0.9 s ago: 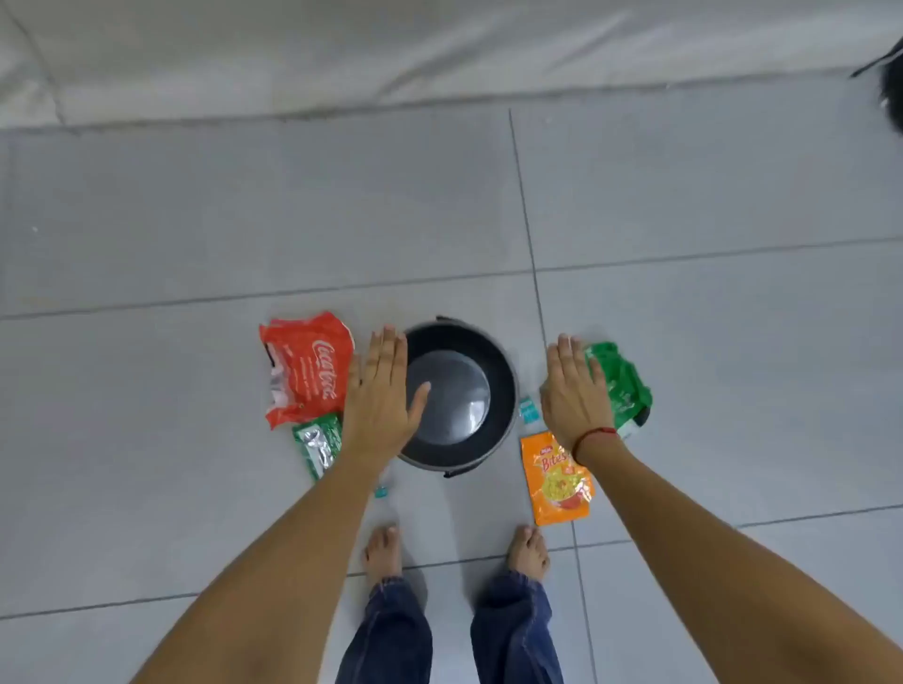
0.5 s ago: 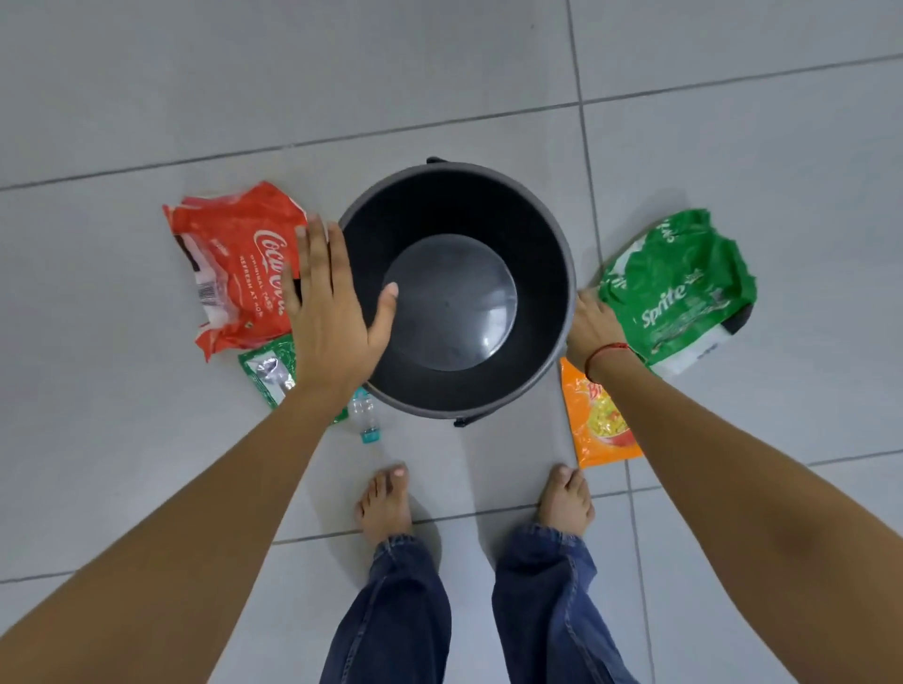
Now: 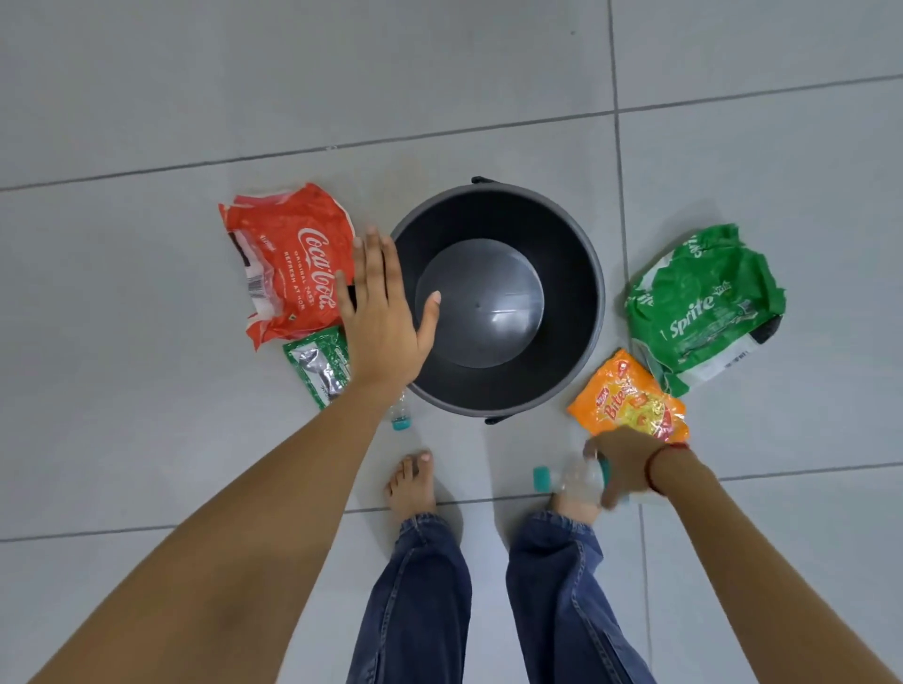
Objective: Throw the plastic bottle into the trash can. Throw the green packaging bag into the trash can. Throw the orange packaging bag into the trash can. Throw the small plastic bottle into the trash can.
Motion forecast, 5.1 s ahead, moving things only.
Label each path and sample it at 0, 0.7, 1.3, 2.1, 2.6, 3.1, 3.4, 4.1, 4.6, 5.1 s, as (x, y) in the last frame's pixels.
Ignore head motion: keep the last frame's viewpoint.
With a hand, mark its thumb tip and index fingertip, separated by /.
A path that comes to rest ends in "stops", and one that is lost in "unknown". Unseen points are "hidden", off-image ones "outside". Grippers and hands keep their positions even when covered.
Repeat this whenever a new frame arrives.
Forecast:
clear plastic bottle with teal label: (590, 477) (459, 300) (459, 300) hidden hidden hidden hidden hidden hidden hidden
green Sprite packaging bag: (704, 306) (704, 306) (720, 279) (470, 303) (489, 310) stops
orange snack bag: (629, 403) (629, 403) (629, 403) (629, 403) (627, 408) (623, 363) (557, 260) (494, 307) (477, 318) (477, 318)
small clear plastic bottle with teal cap: (399, 413) (399, 413) (399, 413) (399, 413) (399, 413) (399, 413) (399, 413) (399, 413) (399, 413) (365, 378)
left hand: (434, 290)/(380, 241) (433, 288)/(381, 239) (426, 286)/(382, 238) (416, 285)/(381, 237) (417, 283)/(377, 235) (421, 284)/(380, 236) (419, 284)/(380, 236) (416, 287)/(381, 240) (404, 401)/(369, 376) (393, 376)/(352, 378)
right hand: (597, 501)/(582, 451) (644, 255)/(653, 252) (676, 307)/(680, 300) (458, 309)/(459, 271) (592, 420)/(635, 360) (652, 327)/(675, 302) (590, 231)/(619, 196) (449, 315)/(452, 284) (519, 270)/(553, 206) (520, 268)/(551, 207)

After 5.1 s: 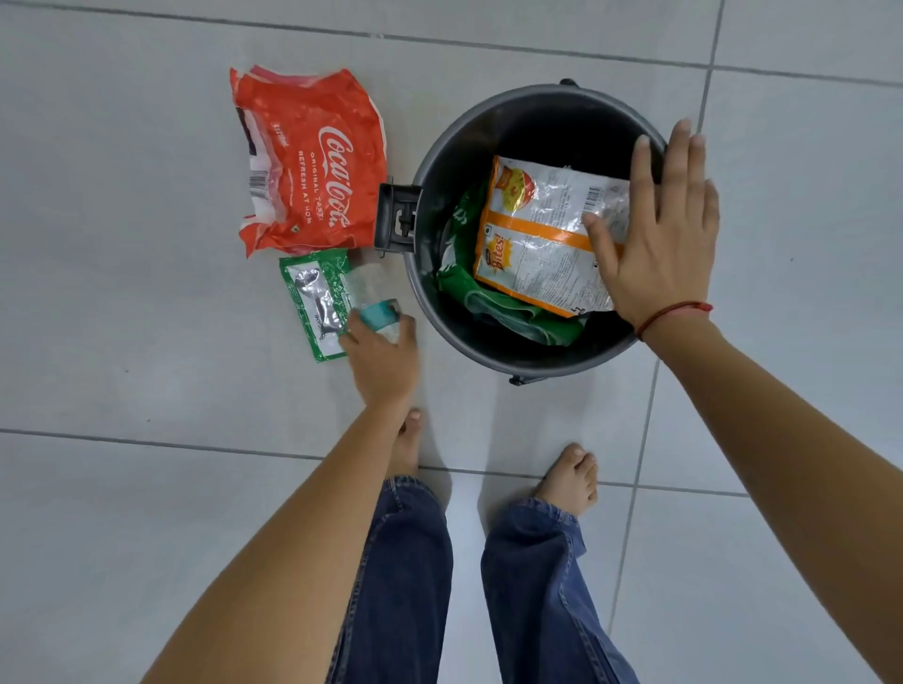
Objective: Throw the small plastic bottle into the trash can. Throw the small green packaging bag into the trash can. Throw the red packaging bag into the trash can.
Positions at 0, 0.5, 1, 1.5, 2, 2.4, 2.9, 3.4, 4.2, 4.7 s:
small clear plastic bottle with teal cap: (375, 307) (556, 247) (532, 236) (532, 236) (532, 236) hidden hidden hidden hidden hidden
small green and silver packet: (320, 302) (320, 302) (320, 302) (327, 291) (355, 239) (516, 243) (511, 230) stops
red Coca-Cola packaging bag: (310, 162) (310, 162) (310, 162) (310, 162) (310, 162) (310, 162) (310, 162) (310, 170) (528, 210) (530, 217)
left hand: (405, 314)/(356, 308) (570, 266)/(541, 198) (534, 212)/(521, 156) (383, 300)/(296, 289) (378, 277)/(291, 219) (565, 262)/(512, 200) (366, 244)/(352, 216) (407, 407)/(409, 387) (580, 293)/(559, 261) (589, 301)/(557, 245)
right hand: (594, 205)/(651, 135) (631, 195)/(665, 133) (619, 197)/(660, 136) (615, 197)/(665, 133) (616, 198)/(662, 137) (619, 196)/(662, 136) (618, 195)/(660, 136) (615, 196)/(661, 137) (622, 192)/(663, 139) (616, 202)/(657, 147)

